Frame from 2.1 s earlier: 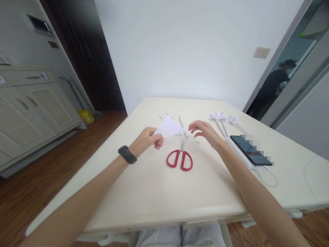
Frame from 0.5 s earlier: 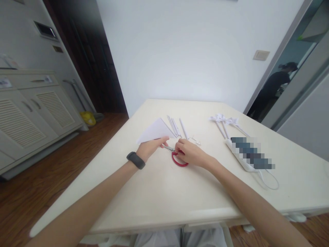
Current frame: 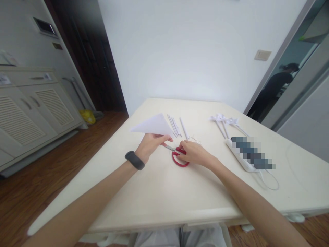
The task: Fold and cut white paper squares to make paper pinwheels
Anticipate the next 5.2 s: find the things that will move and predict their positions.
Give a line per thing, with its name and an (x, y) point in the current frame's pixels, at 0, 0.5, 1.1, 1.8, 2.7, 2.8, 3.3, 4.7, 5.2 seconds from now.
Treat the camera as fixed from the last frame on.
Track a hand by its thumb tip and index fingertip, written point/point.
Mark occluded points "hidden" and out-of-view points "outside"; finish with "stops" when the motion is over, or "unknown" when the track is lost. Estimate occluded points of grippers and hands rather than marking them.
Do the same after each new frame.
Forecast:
red-handled scissors: (178, 152) (179, 139) (176, 142) (178, 142) (177, 144) stops
folded white paper triangle: (155, 125) (154, 121) (146, 117) (145, 117) (145, 119) (147, 120) (148, 120) stops
right hand: (180, 155)/(185, 152) (180, 141)/(181, 144) (174, 149)/(175, 145) (177, 139)/(175, 153) (173, 143)/(168, 152) (173, 144)/(168, 152) (172, 144)/(168, 151) (172, 144)/(169, 155) (172, 146)/(173, 158)

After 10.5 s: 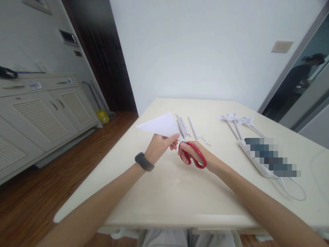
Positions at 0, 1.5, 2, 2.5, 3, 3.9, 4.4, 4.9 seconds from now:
folded white paper triangle: (164, 125) (166, 127) (165, 128) (165, 128) (166, 129) (166, 130) (166, 133) (168, 134)
left hand: (180, 134)/(178, 142) (180, 136)/(178, 145) (178, 134)/(176, 143) (178, 133)/(176, 143) (179, 135)/(177, 146) (179, 135)/(177, 145) (178, 135)/(176, 147) (179, 136)/(176, 149)

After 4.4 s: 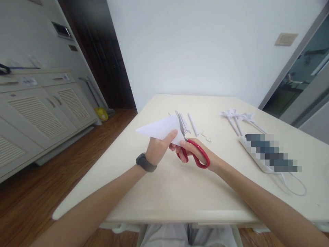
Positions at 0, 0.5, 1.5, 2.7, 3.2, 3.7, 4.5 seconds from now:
red-handled scissors: (188, 143) (188, 142) (188, 141) (187, 140) (194, 137) (198, 135) (195, 142)
folded white paper triangle: (165, 128) (167, 129) (166, 130) (167, 130) (174, 131) (179, 131) (175, 140)
left hand: (177, 131)/(175, 143) (179, 132)/(175, 145) (179, 130)/(176, 145) (179, 130)/(177, 145) (171, 121)/(175, 124) (173, 125)/(177, 125) (180, 131)/(179, 136)
right hand: (182, 142)/(186, 159) (182, 141)/(182, 156) (182, 141)/(182, 157) (183, 139)/(177, 154) (189, 141)/(197, 153) (193, 140)/(202, 151) (190, 145)/(196, 157)

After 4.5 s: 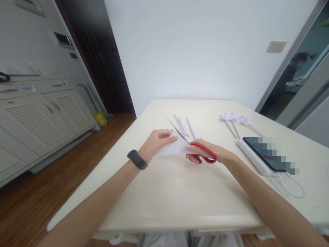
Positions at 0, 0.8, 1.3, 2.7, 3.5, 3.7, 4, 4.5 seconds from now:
red-handled scissors: (193, 146) (192, 147) (191, 147) (197, 148) (199, 130) (198, 131) (197, 132) (194, 132)
folded white paper triangle: (174, 145) (173, 146) (173, 145) (185, 153) (182, 148) (182, 153) (182, 154) (181, 158)
left hand: (179, 136)/(178, 141) (178, 137)/(177, 142) (178, 138)/(177, 141) (181, 148)/(182, 154) (182, 141)/(186, 132) (186, 145)/(188, 143) (186, 148)/(184, 149) (186, 147)/(184, 149)
right hand: (188, 150)/(194, 162) (187, 151)/(194, 163) (187, 151)/(196, 162) (193, 144)/(193, 146) (194, 138)/(194, 134) (192, 141)/(191, 134) (192, 136)/(191, 136) (190, 141)/(188, 136)

